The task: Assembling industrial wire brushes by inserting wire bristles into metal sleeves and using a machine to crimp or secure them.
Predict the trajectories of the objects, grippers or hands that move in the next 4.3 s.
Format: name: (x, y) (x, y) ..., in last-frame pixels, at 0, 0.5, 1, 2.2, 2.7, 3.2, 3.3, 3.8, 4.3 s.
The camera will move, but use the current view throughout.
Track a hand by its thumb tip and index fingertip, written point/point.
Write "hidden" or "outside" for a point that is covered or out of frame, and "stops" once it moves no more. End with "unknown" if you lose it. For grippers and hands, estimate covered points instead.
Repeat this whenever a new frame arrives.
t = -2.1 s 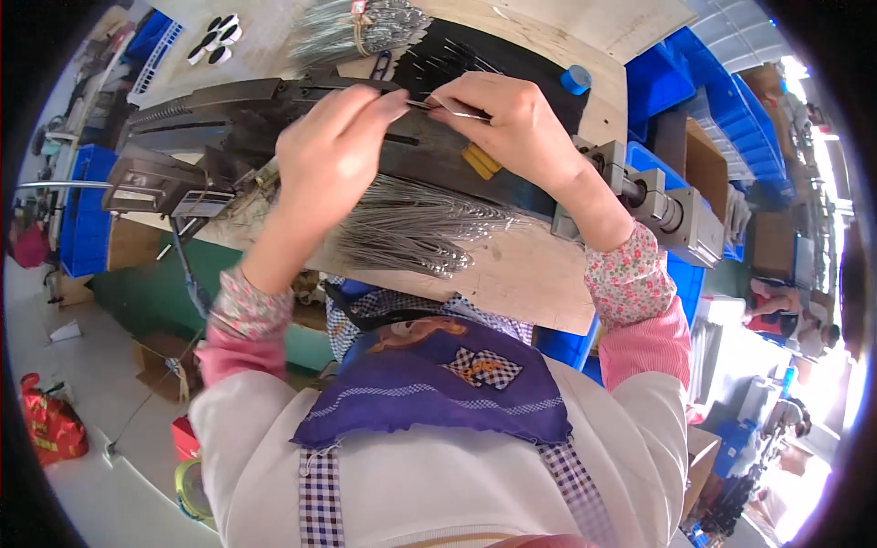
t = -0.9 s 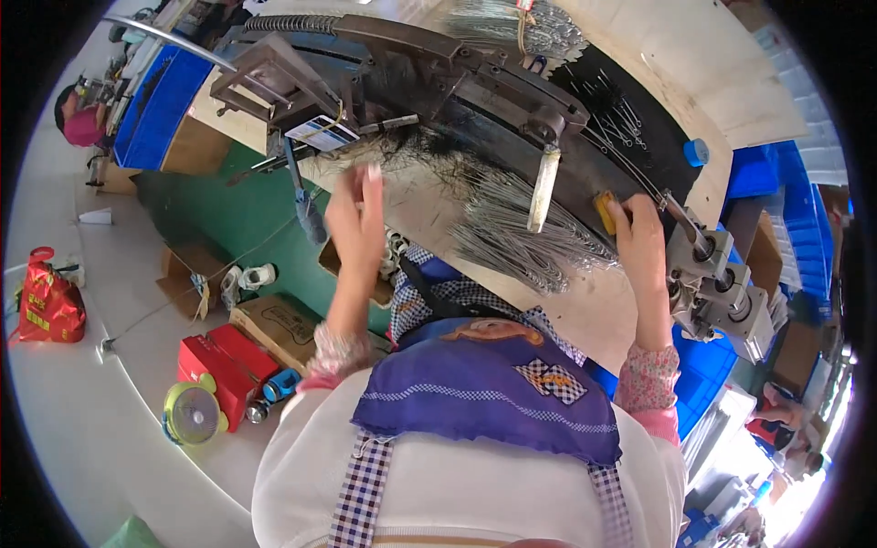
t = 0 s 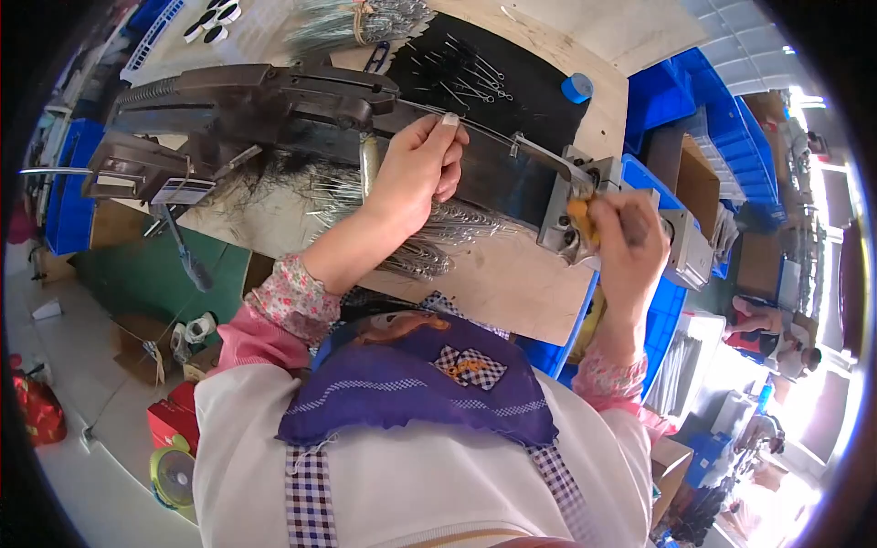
yellow U-shaped bristle holder: (582, 221) (460, 120) (434, 112) (434, 107) (436, 110) (424, 112) (438, 126) (441, 199) (441, 199)
small flat metal comb plate: (632, 223) (491, 86) (501, 70) (443, 77) (464, 89) (478, 191) (480, 206) (485, 265) (650, 275)
blue-handled trimmer lever: (196, 270) (196, 270) (196, 270) (196, 270) (196, 270) (196, 270) (196, 270) (170, 227) (190, 274)
looped wire brush stem: (459, 121) (436, 106) (458, 118) stops
left hand: (460, 121)/(468, 146) (439, 119)/(456, 141) (377, 95)/(458, 103) (362, 98)/(439, 96) (357, 104)/(433, 103) (377, 95)/(429, 103) (398, 115)/(435, 120) (211, 248)/(161, 227) (333, 252)/(297, 186)
right hand: (595, 197)/(597, 196) (471, 105)/(461, 93) (512, 107)/(493, 76) (475, 89)/(466, 82) (489, 125)/(483, 84) (466, 163)/(465, 130) (481, 222)/(480, 194) (487, 269)/(490, 256) (608, 255)/(615, 245)

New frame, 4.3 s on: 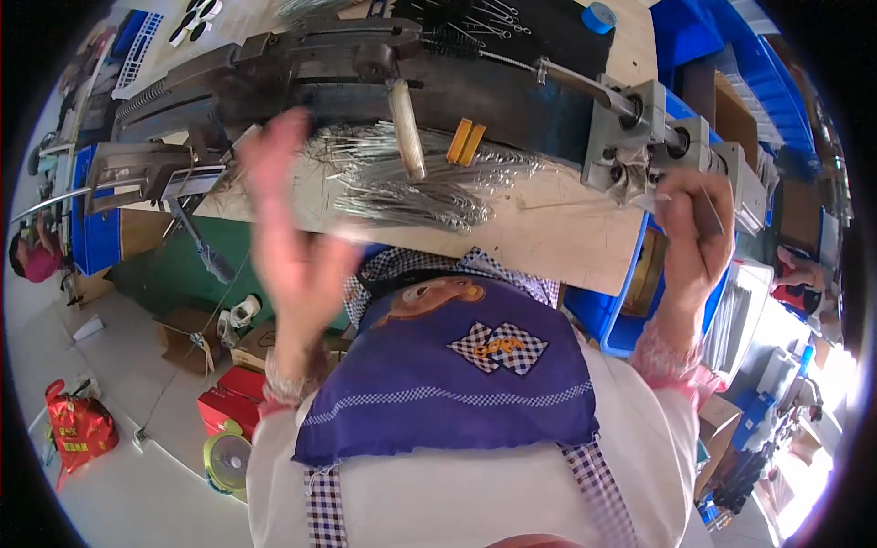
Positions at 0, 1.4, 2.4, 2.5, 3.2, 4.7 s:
yellow U-shaped bristle holder: (466, 142) (466, 142) hidden hidden (586, 129) (429, 45)
small flat metal comb plate: (707, 215) (538, 67) (444, 155) (454, 165) (631, 124) (460, 35)
looped wire brush stem: (603, 204) (514, 80) (466, 56) (466, 56) (457, 57) (475, 55)
left hand: (347, 221)/(295, 158) (502, 93)/(494, 99) (377, 151)/(376, 150) (333, 154)/(341, 155) (512, 89)/(514, 124) (358, 61)/(455, 46)
right hand: (659, 192)/(665, 180) (528, 77)/(534, 57) (455, 136)/(447, 128) (462, 139)/(454, 132) (593, 115)/(613, 119) (482, 37)/(472, 28)

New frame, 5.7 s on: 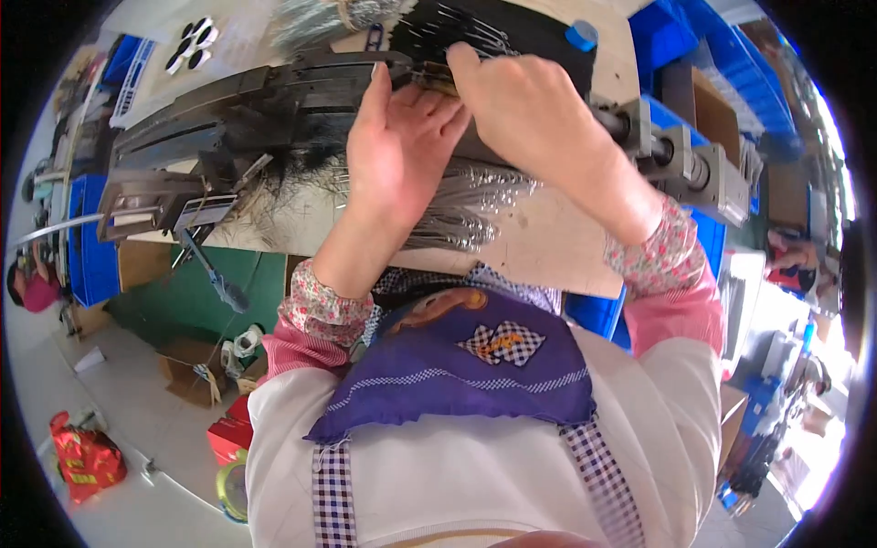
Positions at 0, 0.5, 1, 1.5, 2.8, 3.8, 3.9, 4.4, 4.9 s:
yellow U-shaped bristle holder: (437, 78) (491, 175) stops
small flat metal comb plate: hidden (496, 222) (560, 218) (605, 227) (497, 35) (428, 72) (411, 76) (458, 124) hidden
clamp lever with pale wrapped handle: (409, 157) (409, 157) (409, 157) (409, 157) (409, 157) (299, 127) (280, 135) (400, 159) (392, 150)
looped wire brush stem: (482, 86) (482, 86) (482, 86) (482, 86) (471, 25) hidden hidden hidden hidden
looped wire brush stem: hidden hidden hidden hidden (529, 129) (408, 71) (415, 73) (450, 79) (481, 87)
left hand: (378, 67)/(446, 71) (349, 257)/(345, 215) (238, 270)/(196, 278) (505, 244)/(521, 172) (523, 144)/(509, 150) (275, 92)/(346, 84) (257, 102)/(314, 88) (402, 175)/(398, 178) (260, 174)/(281, 175)
right hand: (484, 92)/(484, 77) (505, 226)/(504, 213) (548, 213)/(551, 203) (583, 229)/(587, 217) (509, 54)/(506, 43) (431, 75)/(428, 67) (431, 76)/(425, 72) (477, 119)/(443, 94) (491, 154)/(481, 145)

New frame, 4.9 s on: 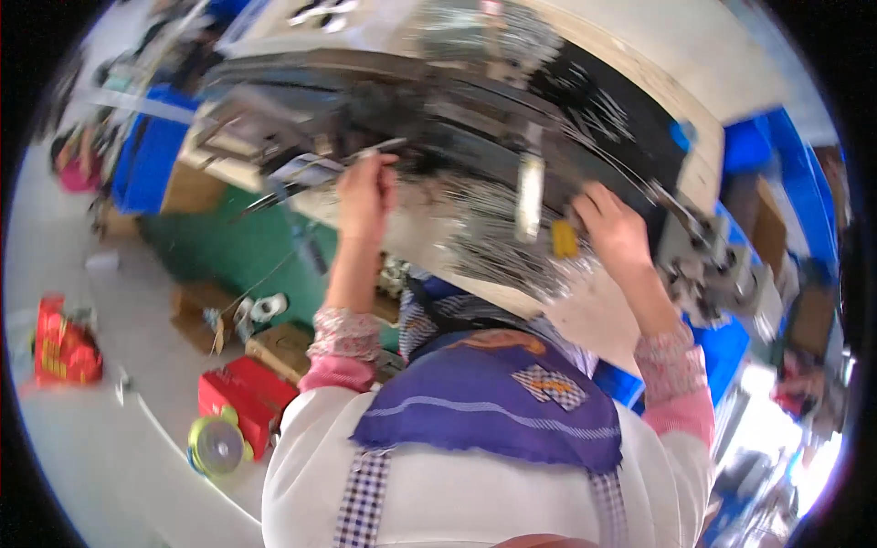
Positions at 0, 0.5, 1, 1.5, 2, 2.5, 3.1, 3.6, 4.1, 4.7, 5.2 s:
yellow U-shaped bristle holder: (565, 238) (613, 207) (672, 167) (593, 152) (578, 137) (592, 147) (589, 140) (591, 143) (587, 141) (613, 192) (606, 207)
small flat metal comb plate: hidden hidden hidden (625, 128) (609, 143) (591, 134) (615, 135) (602, 135) (603, 211) (598, 278) (628, 307)
blue-handled trimmer lever: (310, 251) (310, 251) (310, 251) (310, 251) (310, 251) (310, 251) (310, 251) (310, 251) (310, 251) (310, 251) (250, 264)
looped wire brush stem: (603, 156) (596, 163) (580, 151) (576, 148) hidden hidden (624, 164) stops
left hand: (372, 150)/(391, 161) (625, 197)/(619, 231) (585, 148)/(594, 174) (578, 152)/(598, 184) (542, 120)/(614, 152) (544, 126)/(604, 143) (522, 121)/(589, 136) (527, 123)/(590, 139) (520, 123)/(584, 148) (589, 188)/(597, 187) (267, 254)/(223, 237)
right hand: (591, 218)/(586, 208) (586, 250)/(594, 247) (688, 185)/(684, 163) (615, 145)/(598, 135) (637, 169)/(623, 136) (613, 149)/(608, 140) (633, 144)/(628, 133) (626, 152)/(616, 143) (616, 171)/(618, 148) (600, 285)/(607, 268) (617, 302)/(626, 292)

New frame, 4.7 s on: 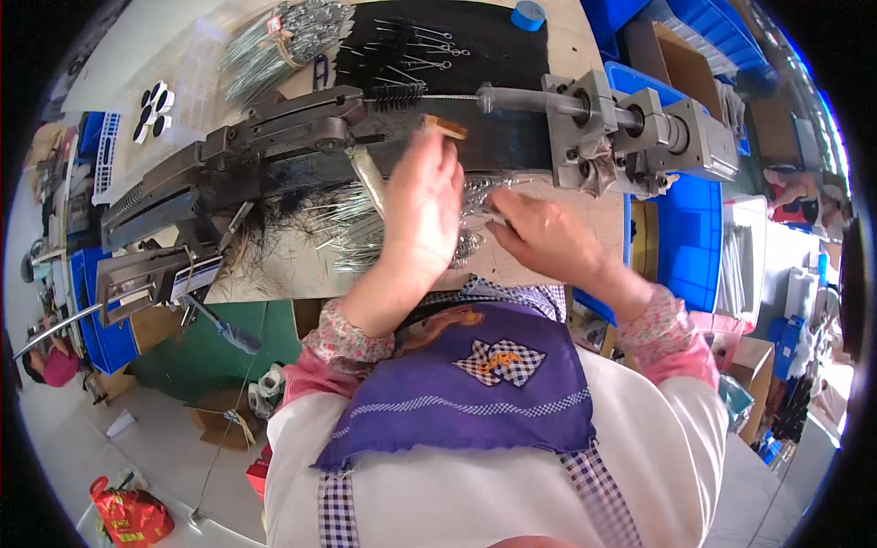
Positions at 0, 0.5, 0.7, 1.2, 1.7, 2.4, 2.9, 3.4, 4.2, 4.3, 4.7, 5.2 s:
yellow U-shaped bristle holder: (445, 127) (451, 146) (451, 146) (451, 146) (451, 146) (451, 146) (451, 146) (451, 146) (479, 142) (483, 170) (591, 155) (409, 98)
small flat metal comb plate: (496, 215) (552, 223) (541, 208) (506, 165) (459, 113) (447, 91) (381, 89) (389, 109) (531, 116) (551, 119) (629, 140) (410, 74)
clamp lever with pale wrapped handle: (369, 178) (369, 178) (369, 178) (369, 178) (273, 178) (262, 202) (260, 202) (271, 189) (356, 191) stops
blue-handled trimmer lever: (238, 338) (217, 366) (221, 355) (231, 341) stops
looped wire brush stem: hidden hidden (518, 155) (523, 164) (528, 176) (428, 91) (356, 95) (383, 94) (428, 94) (428, 94) (414, 100) (385, 100)
left hand: (417, 141)/(437, 131) (224, 351)/(185, 357) (229, 344)/(190, 354) (369, 264)/(385, 255) (224, 203)/(233, 190) (427, 114)/(417, 121) (284, 168)/(320, 180) (257, 156)/(302, 137) (235, 220)/(258, 215) (236, 228)/(256, 225) (462, 103)/(474, 128) (398, 100)/(422, 114)
right hand: (503, 220)/(500, 199) (537, 224)/(541, 209) (612, 189)/(616, 183) (515, 132)/(487, 105) (479, 109)/(455, 94) (452, 106)/(456, 87) (367, 104)/(369, 90) (389, 108)/(380, 103) (476, 131)/(483, 118) (490, 155)/(499, 146) (581, 122)/(584, 120) (414, 86)/(399, 78)

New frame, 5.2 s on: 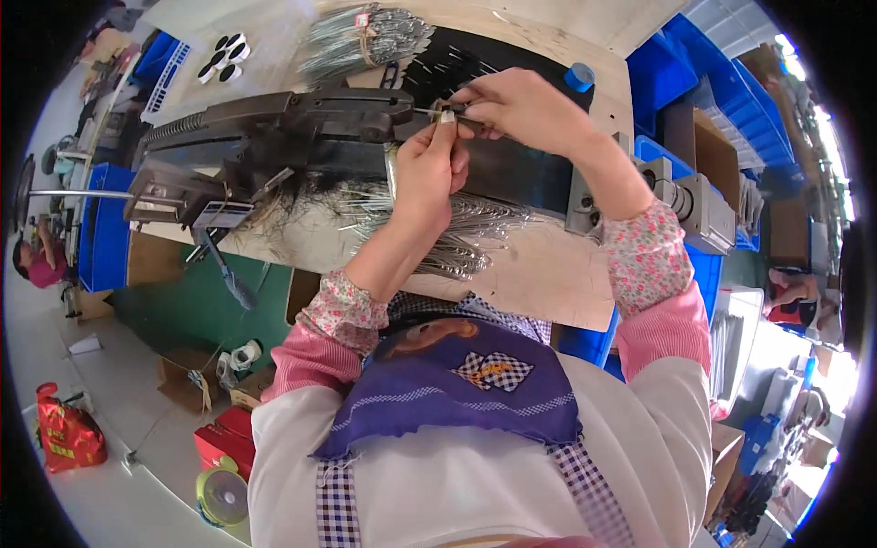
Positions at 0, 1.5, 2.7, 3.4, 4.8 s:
yellow U-shaped bristle holder: (459, 118) (442, 111) (476, 170) stops
small flat metal comb plate: (466, 97) (437, 91) (550, 261) hidden (459, 115)
looped wire brush stem: (438, 114) hidden (479, 124) (483, 121) hidden
looped wire brush stem: hidden hidden (506, 241) (529, 208) (422, 104)
left hand: (450, 116)/(467, 134) (365, 106)/(451, 105) (246, 263)/(212, 234) (410, 241)/(418, 243) (410, 125)/(411, 110)
right hand: (467, 109)/(455, 99) (467, 104)/(458, 92) (540, 257)/(543, 246) (515, 158)/(499, 132) (450, 113)/(445, 99)

